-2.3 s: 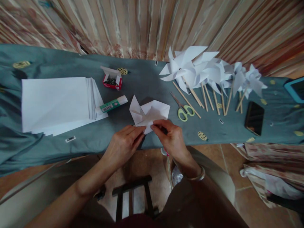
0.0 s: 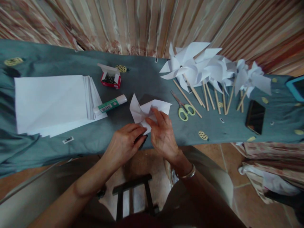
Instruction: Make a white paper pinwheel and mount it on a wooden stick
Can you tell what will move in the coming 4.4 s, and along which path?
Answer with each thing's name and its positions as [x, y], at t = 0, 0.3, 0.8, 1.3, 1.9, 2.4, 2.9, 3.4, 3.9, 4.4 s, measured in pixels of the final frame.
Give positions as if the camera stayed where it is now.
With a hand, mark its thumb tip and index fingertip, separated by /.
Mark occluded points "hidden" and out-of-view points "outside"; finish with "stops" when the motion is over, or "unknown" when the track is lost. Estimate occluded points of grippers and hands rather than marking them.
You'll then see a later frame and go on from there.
white folded paper pinwheel: [147, 116] [148, 118] [150, 119] [156, 122] [153, 125] [153, 124] [151, 123] [149, 123] stops
left hand: [144, 135]/[147, 131] [143, 136]/[147, 132] [140, 137]/[146, 129] [137, 134]/[146, 127] [130, 119]/[140, 112] [151, 145]/[153, 141] [147, 143]/[149, 141] [148, 145]/[149, 145] [148, 146]/[150, 144] [146, 144]/[153, 137]
right hand: [152, 127]/[143, 121] [168, 115]/[159, 102] [170, 112]/[167, 98] [178, 125]/[177, 120] [180, 139]/[183, 148] [177, 135]/[168, 131] [178, 134]/[167, 130] [164, 133]/[159, 130] [158, 133]/[155, 130] [158, 138]/[150, 131]

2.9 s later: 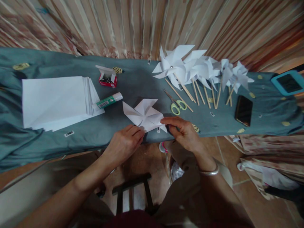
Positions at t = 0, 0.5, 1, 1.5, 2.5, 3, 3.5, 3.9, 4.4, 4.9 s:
left hand: [141, 135]/[144, 134] [142, 137]/[143, 137] [142, 138]/[144, 136] [140, 136]/[146, 130] [142, 138]/[146, 134] [138, 129]/[147, 119] [141, 128]/[148, 111] [141, 127]/[150, 111] [141, 125]/[150, 113] [143, 124]/[153, 114]
right hand: [169, 127]/[159, 123] [156, 125]/[152, 122] [150, 125]/[148, 123] [151, 130]/[144, 125] [150, 131]/[144, 127] [150, 131]/[144, 126] [150, 131]/[144, 128] [150, 131]/[143, 128] [159, 126]/[151, 122] [171, 116]/[163, 112]

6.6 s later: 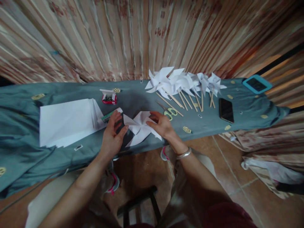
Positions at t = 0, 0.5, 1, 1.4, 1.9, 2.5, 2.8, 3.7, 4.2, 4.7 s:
white folded paper pinwheel: [142, 127] [143, 121] [135, 123] [135, 121] [131, 121] [128, 120] [131, 124] [43, 115] [30, 117] [44, 116]
left hand: [129, 126]/[119, 110] [127, 123]/[126, 118] [139, 125]/[135, 118] [139, 127]/[133, 121] [132, 123]/[129, 120] [130, 120]/[124, 115] [131, 127]/[127, 125] [41, 116]/[32, 114] [27, 119]/[24, 115] [42, 118]/[39, 114]
right hand: [146, 122]/[148, 113] [149, 115]/[152, 107] [143, 118]/[144, 106] [141, 118]/[142, 107] [137, 122]/[137, 110] [134, 126]/[135, 112] [151, 109]/[149, 106] [114, 103]/[111, 104] [109, 100]/[109, 99] [108, 97]/[109, 97]

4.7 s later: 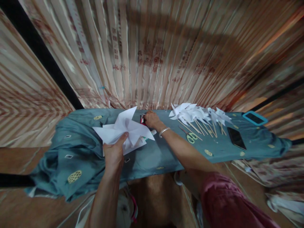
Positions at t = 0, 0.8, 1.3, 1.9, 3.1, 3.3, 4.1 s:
white folded paper pinwheel: [127, 130] [126, 131] [124, 130] [128, 129] [150, 129] [157, 126] hidden
small metal thumbtack: hidden hidden hidden [151, 122] [178, 134] [178, 135] hidden
left hand: [129, 132]/[121, 129] [128, 133]/[121, 130] [127, 132]/[120, 129] [130, 130]/[122, 132] [152, 130]/[145, 129] [159, 128]/[152, 126] unknown
right hand: [146, 120]/[145, 120] [145, 120]/[144, 120] [150, 123]/[147, 125] [152, 123]/[150, 126] [179, 136]/[176, 136] stops

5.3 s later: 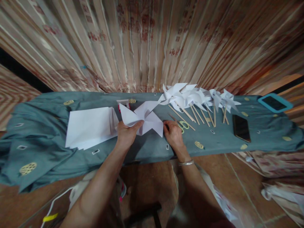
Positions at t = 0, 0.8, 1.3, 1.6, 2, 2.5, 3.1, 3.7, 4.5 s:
white folded paper pinwheel: [143, 119] [145, 119] [151, 118] [151, 120] [154, 122] [154, 123] [155, 124] [154, 124] [151, 125]
small metal thumbtack: hidden [174, 122] [156, 129] [159, 125] [157, 125] [156, 126] [156, 126] [155, 126] [153, 127]
left hand: [144, 121]/[139, 120] [146, 120]/[141, 120] [150, 121]/[150, 120] [151, 123]/[149, 120] [154, 125]/[153, 123] [154, 126]/[153, 124] [155, 127]/[153, 125] [153, 128]/[152, 126] [150, 129]/[150, 126]
right hand: [165, 125]/[161, 125] [174, 123]/[174, 122] [157, 130]/[156, 129] [161, 126]/[158, 126] [158, 127]/[156, 127] [158, 128]/[157, 127] [157, 128]/[157, 127] [156, 128]/[156, 127] [154, 128]/[154, 127]

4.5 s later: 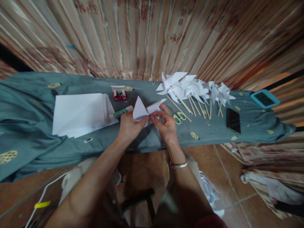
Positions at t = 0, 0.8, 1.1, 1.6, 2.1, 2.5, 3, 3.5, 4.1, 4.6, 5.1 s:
right hand: [151, 117]/[151, 116] [150, 116]/[163, 102] [150, 118]/[161, 103] [150, 118]/[161, 102] [149, 116]/[160, 102] [149, 117]/[160, 103] [149, 116]/[159, 103] [148, 116]/[156, 106] [148, 116]/[157, 106] [148, 116]/[165, 99] [150, 118]/[146, 112]

